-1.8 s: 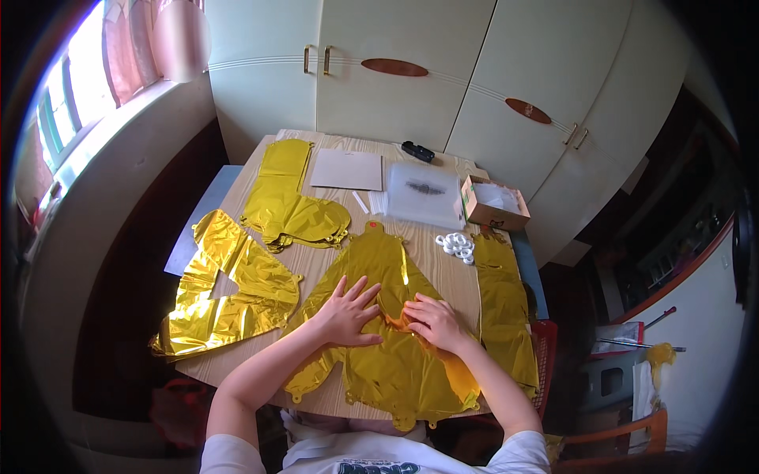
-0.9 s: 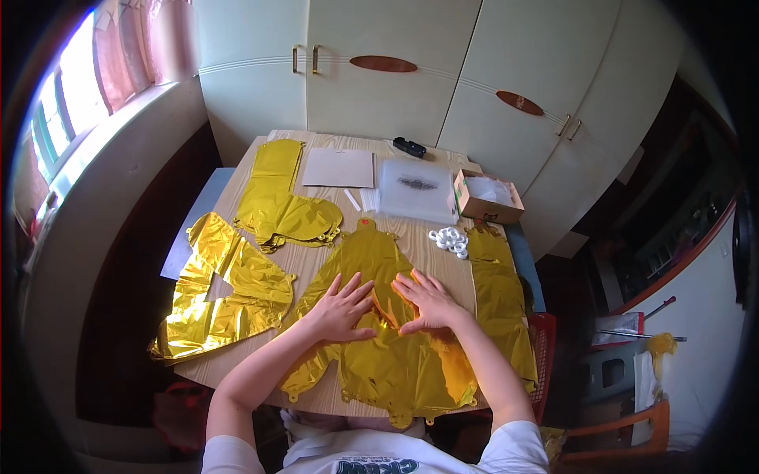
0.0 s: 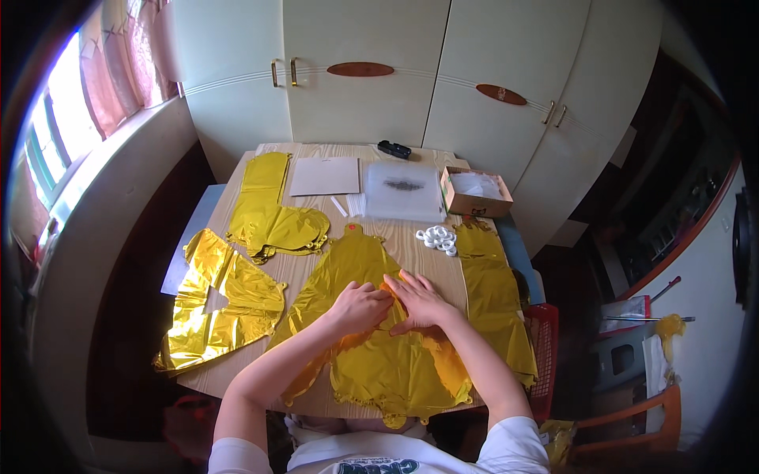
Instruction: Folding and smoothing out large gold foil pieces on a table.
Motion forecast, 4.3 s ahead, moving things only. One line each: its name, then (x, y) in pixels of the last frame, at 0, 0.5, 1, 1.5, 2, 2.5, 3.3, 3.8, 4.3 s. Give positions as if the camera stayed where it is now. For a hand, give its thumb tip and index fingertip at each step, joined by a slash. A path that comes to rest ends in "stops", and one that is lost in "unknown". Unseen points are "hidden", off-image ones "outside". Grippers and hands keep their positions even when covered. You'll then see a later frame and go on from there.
left hand: (385, 317)/(388, 303) (385, 327)/(388, 290) (387, 327)/(389, 286) stops
right hand: (391, 336)/(388, 276) (392, 335)/(390, 277) (402, 351)/(398, 332) (448, 378)/(467, 351) (455, 396)/(483, 373) (411, 398)/(421, 387) (352, 409)/(349, 399) (415, 388)/(412, 366) (409, 389)/(405, 367)

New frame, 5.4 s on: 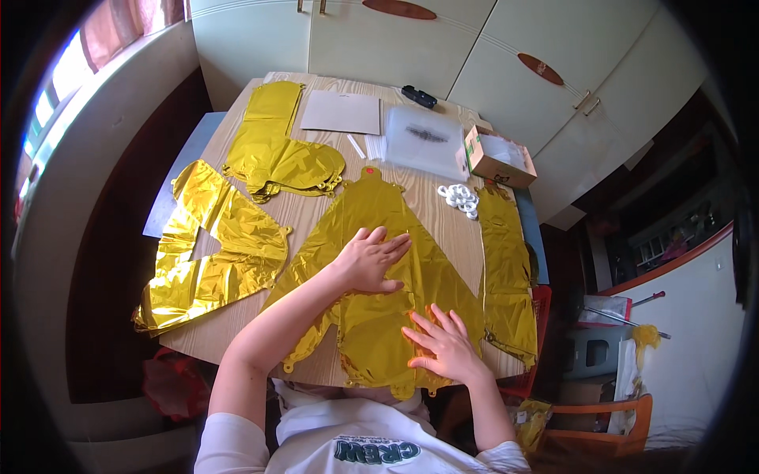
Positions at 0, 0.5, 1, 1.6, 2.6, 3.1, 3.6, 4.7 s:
left hand: (398, 285)/(406, 239) (397, 286)/(406, 238) (389, 325)/(410, 293) (385, 334)/(402, 314) (386, 339)/(414, 320) (385, 340)/(414, 320) (382, 339)/(405, 309) (389, 338)/(404, 308)
right hand: (409, 365)/(406, 328) (412, 371)/(409, 314) (411, 372)/(408, 316) (411, 375)/(399, 326) (422, 403)/(417, 378) (440, 362)/(455, 359) (378, 362)/(386, 363) (409, 346)/(412, 329)

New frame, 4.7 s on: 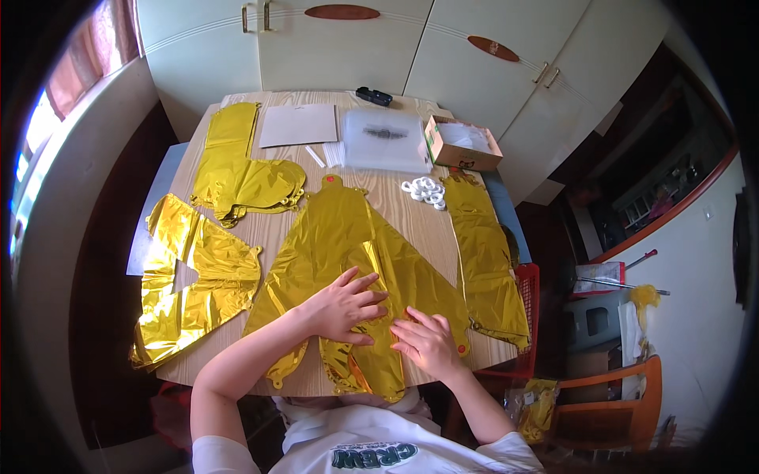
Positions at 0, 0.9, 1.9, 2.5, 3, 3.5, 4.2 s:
right hand: (394, 346)/(395, 329) (398, 381)/(395, 328) (393, 367)/(393, 326) (429, 291)/(446, 265) (445, 293)/(453, 274) (448, 297)/(457, 279) (359, 320)/(369, 308)

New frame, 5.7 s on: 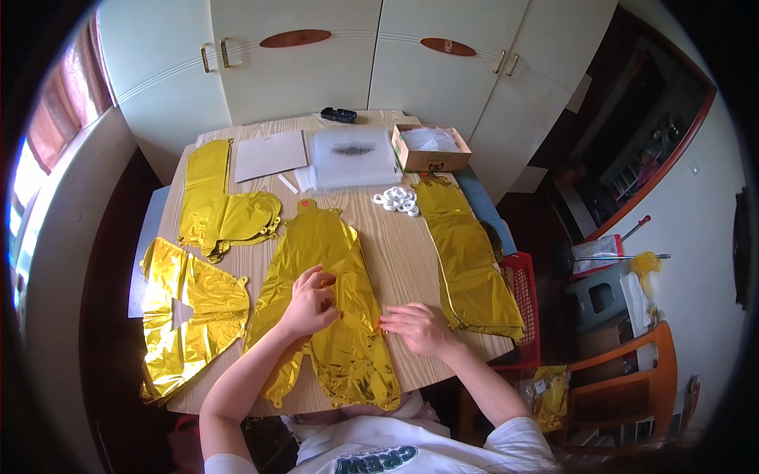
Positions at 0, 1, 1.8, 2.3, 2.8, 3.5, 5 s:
left hand: (333, 311)/(325, 307) (331, 311)/(321, 307) (330, 310)/(320, 308) (364, 333)/(371, 319) (369, 339)/(375, 323) (377, 330)/(374, 318) (361, 291)/(357, 289)

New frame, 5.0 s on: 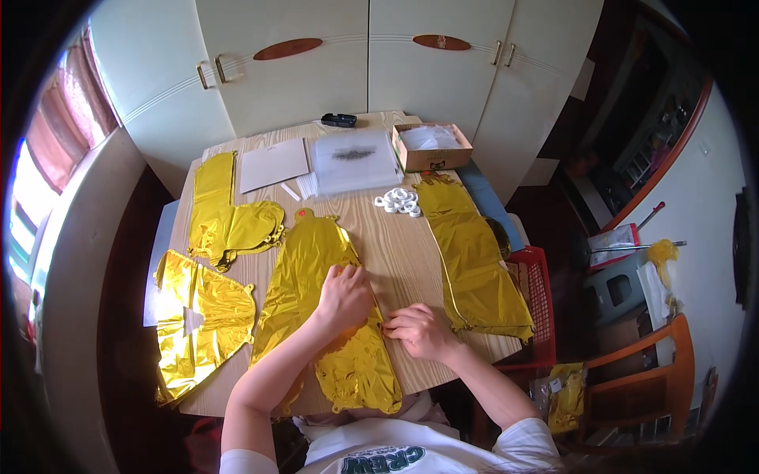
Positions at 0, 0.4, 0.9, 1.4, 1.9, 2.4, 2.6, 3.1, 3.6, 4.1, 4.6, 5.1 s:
left hand: (365, 294)/(361, 292) (359, 279)/(356, 277) (361, 266)/(354, 264) (356, 276)/(356, 271) (370, 308)/(366, 287) (369, 293)/(355, 255) (369, 287)/(355, 248) (365, 278)/(355, 242) (374, 338)/(378, 320) (372, 321)/(370, 298) (362, 282)/(350, 257) (359, 271)/(341, 242)

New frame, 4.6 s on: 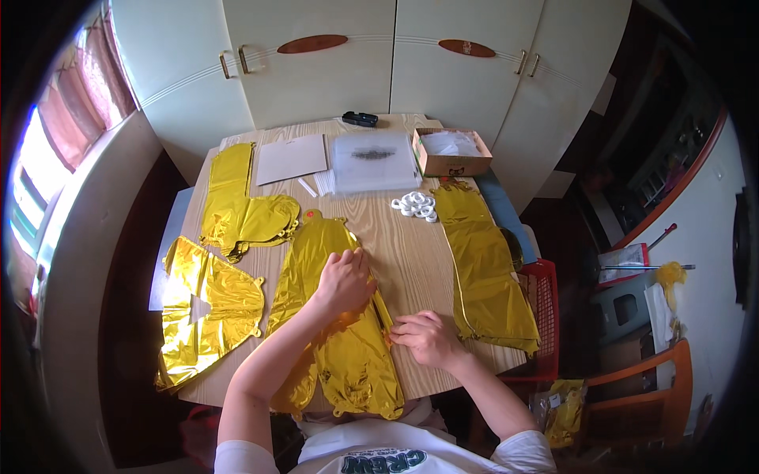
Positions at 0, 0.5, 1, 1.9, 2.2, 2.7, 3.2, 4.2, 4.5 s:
large gold foil letter balloon: (334, 310) (335, 311) (336, 312) (342, 308) (353, 310) (357, 311) (360, 309) (368, 311) (362, 312)
left hand: (374, 283)/(363, 257) (371, 273)/(355, 242) (375, 291)/(356, 240) (361, 240)/(343, 203) (330, 295)/(320, 263) (323, 338)/(328, 306) (338, 337)/(336, 304) (346, 339)/(340, 304) (315, 364)/(305, 332)
right hand: (404, 339)/(395, 337) (405, 338)/(395, 339) (407, 339)/(397, 337) (411, 341)/(399, 338) (422, 351)/(409, 346) (404, 306)/(405, 280) (400, 309)/(405, 283) (396, 314)/(402, 280) (377, 343)/(366, 324)

